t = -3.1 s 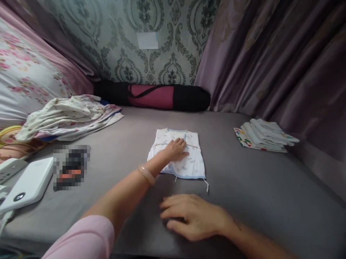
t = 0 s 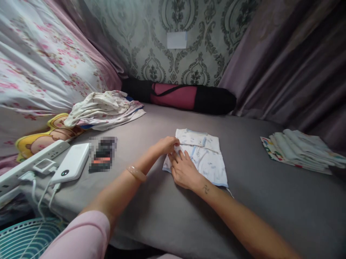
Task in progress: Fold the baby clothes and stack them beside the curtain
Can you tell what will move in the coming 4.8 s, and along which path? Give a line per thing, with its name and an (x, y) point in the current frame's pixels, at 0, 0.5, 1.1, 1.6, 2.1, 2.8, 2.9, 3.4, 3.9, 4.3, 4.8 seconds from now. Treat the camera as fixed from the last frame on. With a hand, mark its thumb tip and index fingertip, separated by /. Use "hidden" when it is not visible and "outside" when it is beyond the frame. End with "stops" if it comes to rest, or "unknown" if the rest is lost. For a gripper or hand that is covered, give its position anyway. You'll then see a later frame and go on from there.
white baby shirt with blue trim: (197, 157) (196, 156) (198, 155) (198, 156) (198, 154) (202, 142) (202, 142) (198, 142) (197, 141) (198, 141) (201, 141)
left hand: (173, 146)/(178, 147) (176, 155)/(180, 149) (164, 167)/(174, 166) (165, 168)/(174, 167) (168, 164)/(174, 162) (180, 130)/(182, 130) (180, 128)/(182, 127) (181, 128)/(180, 130) (179, 127)/(179, 130) (180, 127)/(178, 129) (184, 127)/(184, 126)
right hand: (172, 167)/(169, 153) (180, 222)/(168, 207) (230, 196)/(224, 187) (240, 190)/(224, 182) (231, 182)/(220, 175) (229, 142)/(222, 139) (227, 139)/(222, 137) (217, 139)/(215, 140) (219, 137)/(218, 139) (220, 137)/(219, 141) (220, 134)/(216, 133)

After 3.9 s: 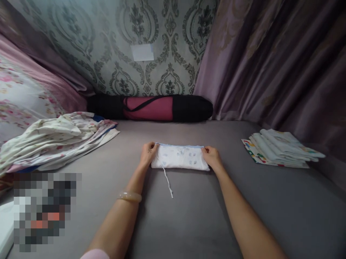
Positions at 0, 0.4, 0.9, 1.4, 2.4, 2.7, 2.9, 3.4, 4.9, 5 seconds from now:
left hand: (158, 144)/(158, 147) (158, 145)/(158, 146) (163, 145)/(162, 143) (177, 158)/(174, 149) (173, 159)/(161, 147) (157, 167)/(153, 148) (149, 167)/(147, 160) (152, 169)/(148, 168) (177, 157)/(176, 149) (177, 158)/(176, 150)
right hand: (202, 148)/(201, 150) (203, 148)/(203, 151) (202, 147)/(198, 144) (178, 161)/(176, 151) (195, 155)/(199, 147) (202, 149)/(204, 146) (201, 149)/(203, 146) (201, 149)/(203, 146) (179, 157)/(179, 147) (179, 159)/(179, 150)

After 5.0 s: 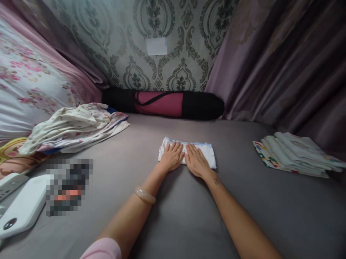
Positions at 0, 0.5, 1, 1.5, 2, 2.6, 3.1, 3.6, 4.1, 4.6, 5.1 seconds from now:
left hand: (184, 154)/(183, 145) (184, 153)/(182, 145) (182, 150)/(180, 143) (168, 150)/(172, 145) (160, 142)/(164, 137) (156, 140)/(160, 134) (181, 152)/(181, 145) (183, 153)/(179, 144) (177, 152)/(180, 153) (186, 153)/(187, 148) (188, 152)/(188, 146)
right hand: (186, 155)/(187, 146) (200, 147)/(202, 137) (199, 150)/(201, 142) (179, 152)/(182, 144) (171, 149)/(175, 141) (159, 148)/(162, 141) (184, 153)/(186, 145) (198, 152)/(199, 145) (211, 150)/(212, 151) (208, 152)/(211, 155) (207, 148)/(205, 151)

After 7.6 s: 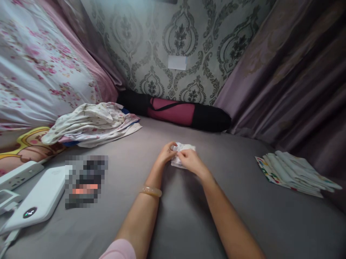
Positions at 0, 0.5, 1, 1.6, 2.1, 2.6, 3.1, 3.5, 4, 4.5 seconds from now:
white baby shirt with blue trim: (184, 155) (183, 157) (185, 157) (184, 158) (186, 157) (185, 156) (183, 156) (187, 157) (194, 147) (192, 164)
left hand: (177, 153)/(178, 147) (175, 154)/(177, 151) (168, 147)/(170, 146) (181, 152)/(183, 146) (181, 153)/(182, 148) (180, 154)/(175, 146) (180, 155)/(172, 154) (184, 155)/(180, 154) (191, 152)/(191, 147) (201, 155)/(196, 157)
right hand: (179, 153)/(177, 160) (182, 153)/(184, 147) (171, 150)/(175, 143) (185, 151)/(186, 146) (186, 166)/(182, 157) (192, 183)/(186, 172) (215, 166)/(207, 167) (219, 165)/(211, 167) stops

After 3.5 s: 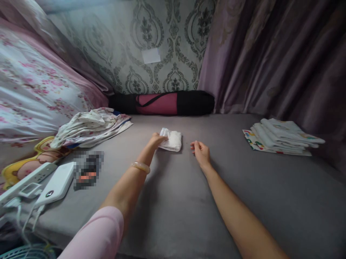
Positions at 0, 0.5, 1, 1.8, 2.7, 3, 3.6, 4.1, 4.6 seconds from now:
white baby shirt with blue trim: (170, 140) (171, 129) (173, 145) stops
left hand: (167, 139)/(164, 139) (168, 134)/(169, 130) (178, 135)/(177, 138) (185, 142)/(185, 137) (164, 139)/(165, 135) (169, 142)/(166, 137) (187, 145)/(182, 138) (173, 135)/(175, 132) (165, 139)/(162, 139)
right hand: (195, 141)/(191, 145) (196, 141)/(191, 146) (195, 142)/(190, 146) (195, 142)/(191, 145) (193, 143)/(189, 147) (193, 143)/(189, 147) (192, 143)/(188, 147) (192, 143)/(189, 147) (183, 144)/(184, 149)

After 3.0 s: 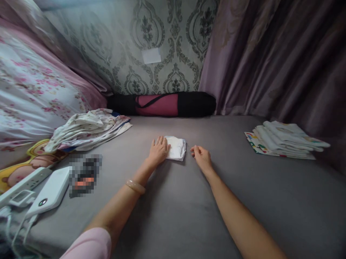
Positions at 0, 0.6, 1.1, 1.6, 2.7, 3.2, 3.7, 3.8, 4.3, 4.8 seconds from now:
white baby shirt with blue trim: (174, 148) (172, 148) (174, 148) (173, 148) (199, 166) (289, 185) (316, 188) (322, 189) (328, 188) (333, 192)
left hand: (170, 145)/(167, 139) (189, 148)/(184, 141) (175, 138)/(177, 134) (167, 142)/(163, 141) (189, 158)/(190, 153) (184, 156)/(187, 153) stops
right hand: (195, 146)/(191, 151) (195, 146)/(191, 150) (195, 146)/(191, 151) (185, 147)/(186, 153) (204, 159)/(205, 157) (291, 178)/(290, 178) unknown

